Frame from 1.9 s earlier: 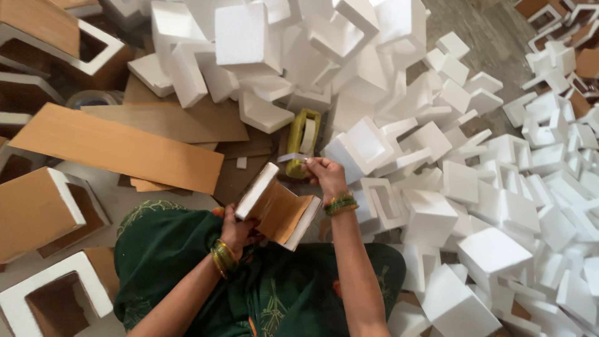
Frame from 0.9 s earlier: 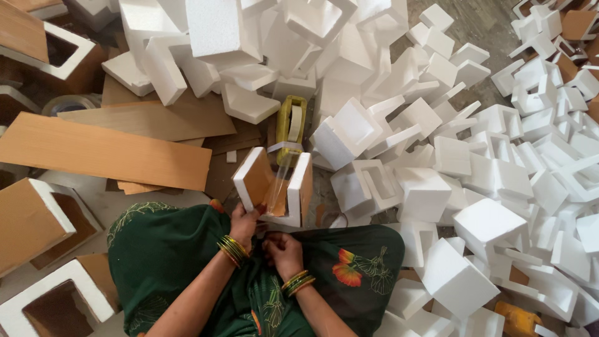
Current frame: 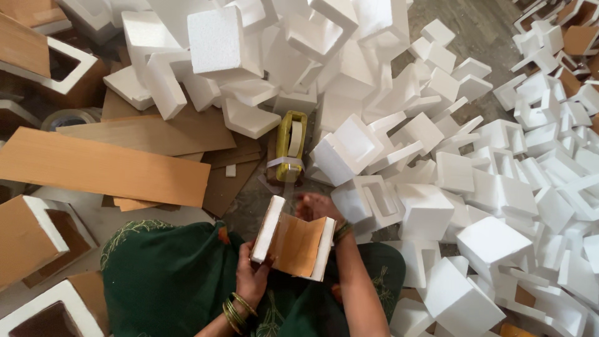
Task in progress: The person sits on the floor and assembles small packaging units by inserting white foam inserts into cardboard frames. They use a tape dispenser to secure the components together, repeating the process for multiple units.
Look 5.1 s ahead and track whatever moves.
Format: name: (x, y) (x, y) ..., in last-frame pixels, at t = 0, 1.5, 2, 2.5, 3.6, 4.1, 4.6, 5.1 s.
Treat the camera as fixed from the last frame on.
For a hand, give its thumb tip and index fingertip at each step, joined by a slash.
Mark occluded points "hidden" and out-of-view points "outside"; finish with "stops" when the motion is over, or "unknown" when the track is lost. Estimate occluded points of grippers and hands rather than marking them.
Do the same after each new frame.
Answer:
cardboard-covered foam unit: (294, 242) (289, 333) (265, 257) hidden hidden hidden hidden hidden
white U-shaped foam insert: (249, 119) (249, 119) (249, 119) (249, 119) (275, 218) (303, 211) (298, 193) (283, 209)
short orange cardboard liner: hidden hidden hidden hidden hidden hidden (242, 133) (254, 204)
left hand: (272, 257)/(261, 245) outside (240, 253)/(261, 225) (143, 170)/(140, 148) (260, 240)/(254, 232) (241, 172)/(239, 156) (224, 143)/(224, 139) (225, 172)/(232, 168)
right hand: (307, 199)/(301, 201) (309, 317)/(276, 280) (298, 212)/(293, 209) (300, 227)/(297, 223) (286, 226)/(311, 207) (311, 226)/(329, 203) (301, 219)/(320, 193) (314, 210)/(309, 208)

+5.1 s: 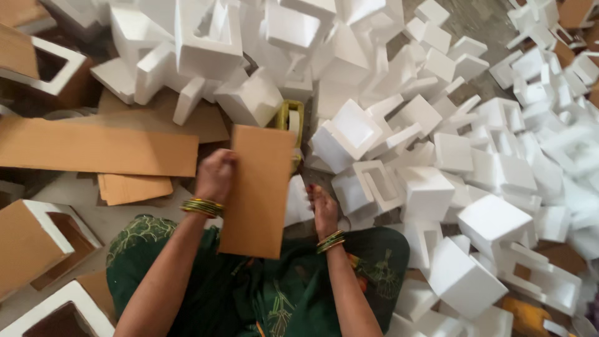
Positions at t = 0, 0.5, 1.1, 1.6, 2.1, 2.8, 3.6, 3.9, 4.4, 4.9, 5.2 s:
white U-shaped foam insert: (297, 200) (297, 200) (297, 200) (297, 200) (296, 198) (301, 176) (296, 179) (298, 179) (289, 174) (287, 138) (292, 190)
short orange cardboard liner: (256, 191) (297, 209) (290, 205) (288, 206) (284, 208) (284, 207) (285, 206) (284, 209) (277, 203) stops
left hand: (226, 160)/(233, 157) (270, 200)/(264, 205) (275, 210)/(269, 211) (272, 209)/(270, 211) (268, 202)/(267, 199) (268, 195)/(260, 193) (263, 202)/(262, 194) (262, 202)/(261, 187) (263, 202)/(259, 186) (263, 189)/(263, 180) (235, 167)/(226, 150)
right hand: (316, 194)/(310, 192) (304, 221)/(308, 217) (302, 211)/(304, 205) (296, 210)/(298, 205) (291, 204)/(297, 209) (288, 211)/(300, 211) (286, 209)/(298, 191) (289, 200)/(310, 180) (285, 207)/(288, 169) (272, 220)/(281, 180) (283, 232)/(281, 208)

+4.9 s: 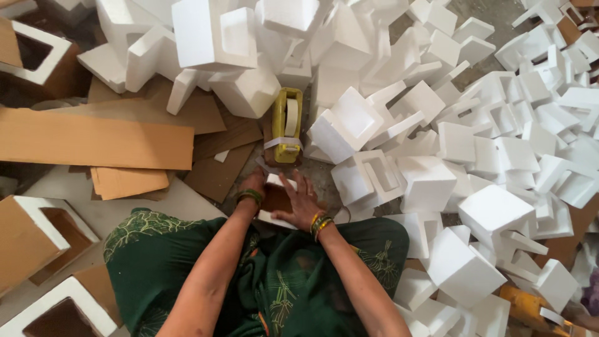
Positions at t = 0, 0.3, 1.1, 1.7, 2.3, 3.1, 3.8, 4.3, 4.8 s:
white U-shaped foam insert: (279, 199) (278, 203) (364, 202) (296, 199) (286, 197) (279, 212) (277, 191) (279, 187) (280, 186)
short orange cardboard liner: (276, 198) (275, 200) (388, 184) (304, 189) (285, 192) (278, 210) (281, 195) (283, 190) (285, 189)
long orange cardboard strip: (86, 140) (86, 140) (272, 192) (280, 194) (297, 195) (287, 201) (279, 199) hidden hidden
left hand: (260, 184)/(260, 175) (231, 162)/(221, 145) (211, 191)/(218, 190) (235, 206)/(233, 204) (262, 205)/(263, 193) (269, 232)/(270, 228) (276, 196)/(275, 167) (285, 207)/(278, 164) (284, 208)/(279, 168)
right hand: (271, 218)/(279, 176) (283, 229)/(280, 204) (358, 213)/(373, 200) (279, 208)/(304, 195) (278, 206)/(304, 180) (307, 188)/(309, 188) (283, 182)/(280, 165) (291, 179)/(290, 162) (290, 149)/(290, 150)

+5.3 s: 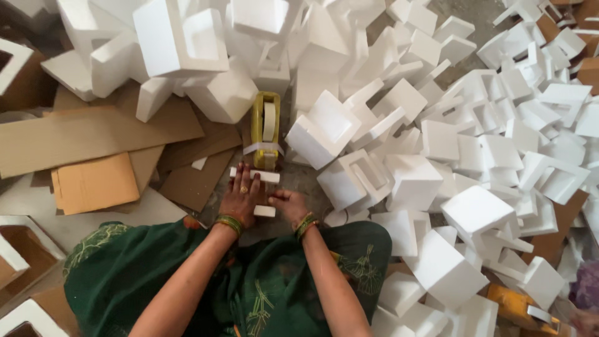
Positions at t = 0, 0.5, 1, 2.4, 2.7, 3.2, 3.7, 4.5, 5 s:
white U-shaped foam insert: (256, 192) (256, 190) (257, 189) (257, 198) (264, 196) (267, 201) (270, 203) stops
short orange cardboard liner: (262, 194) (260, 189) (264, 189) (265, 202) (271, 198) (266, 202) (269, 203) (264, 204) (276, 206)
left hand: (255, 202)/(256, 170) (254, 209)/(267, 185) (254, 210)/(265, 181) (253, 216)/(265, 194) (271, 218)/(274, 183) (249, 188)/(253, 173) (252, 189)/(258, 176) (262, 192)/(260, 173) (266, 193)/(263, 175)
right hand: (271, 196)/(271, 192) (269, 188)/(269, 185) (270, 188)/(269, 186) (270, 177)/(271, 177) (285, 186)/(276, 170) (286, 192)/(282, 173) (271, 174)/(270, 173) (273, 184)/(276, 187) (269, 174)/(273, 173)

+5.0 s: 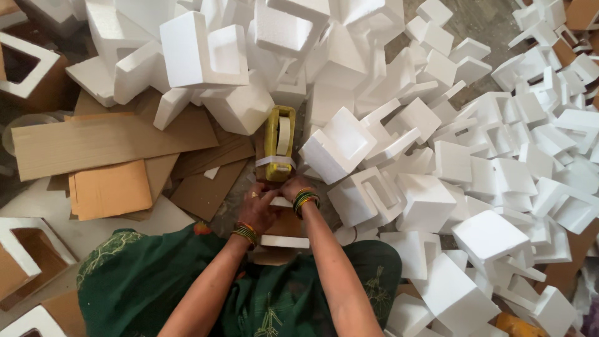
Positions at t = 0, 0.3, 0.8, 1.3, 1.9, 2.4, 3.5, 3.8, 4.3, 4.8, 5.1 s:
white U-shaped foam insert: (284, 222) (281, 225) (289, 220) (274, 243) (271, 227) (273, 225) (277, 225) (276, 232) (282, 233) (283, 227) (283, 227)
short orange cardboard liner: (285, 223) (280, 226) (288, 214) (282, 249) (274, 228) (275, 227) (279, 225) (276, 235) (280, 233) (282, 228) (269, 227)
left hand: (277, 211)/(275, 192) (269, 213)/(267, 196) (279, 225)/(256, 222) (279, 228)/(285, 212) (264, 212)/(275, 199) (268, 217)/(272, 195) (269, 210)/(270, 195) (262, 213)/(266, 193) (262, 216)/(274, 196) (259, 214)/(272, 197) (261, 207)/(274, 194)
right hand: (279, 189)/(283, 189) (277, 202)/(278, 193) (299, 210)/(314, 198) (290, 226)/(290, 210) (285, 163)/(287, 165) (278, 221)/(279, 218) (301, 186)/(290, 182) (283, 211)/(285, 199) (298, 225)/(298, 207) (283, 162)/(289, 162) (276, 229)/(279, 223)

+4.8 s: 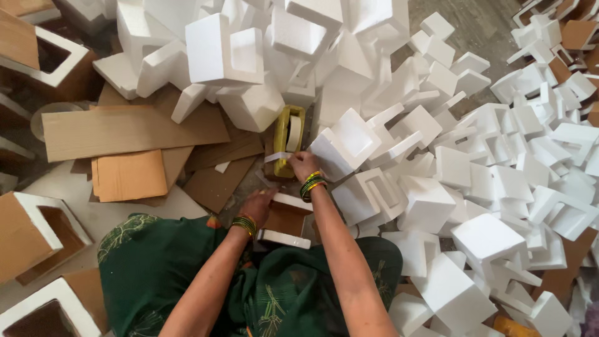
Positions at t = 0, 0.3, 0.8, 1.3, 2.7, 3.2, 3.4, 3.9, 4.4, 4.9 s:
short orange cardboard liner: (285, 220) (272, 219) (275, 219) (285, 224) (284, 219) (275, 232) (277, 232) (292, 217) (289, 219) (285, 224)
long orange cardboard strip: hidden hidden hidden hidden (280, 248) (280, 211) (283, 214) hidden hidden hidden
left hand: (264, 206)/(276, 191) (266, 200)/(278, 188) (276, 212)/(280, 191) (277, 210)/(278, 195) (277, 209)/(278, 177) (271, 215)/(274, 192) (272, 216)/(274, 194) (269, 222)/(255, 197) (279, 208)/(273, 181) (280, 208)/(284, 190)
right hand: (288, 157)/(293, 158) (279, 221)/(282, 216) (274, 219)/(275, 220) (286, 181)/(293, 183) (298, 208)/(295, 189) (288, 216)/(287, 194) (290, 217)/(290, 197) (307, 206)/(302, 190) (303, 189)/(303, 177) (289, 205)/(288, 203)

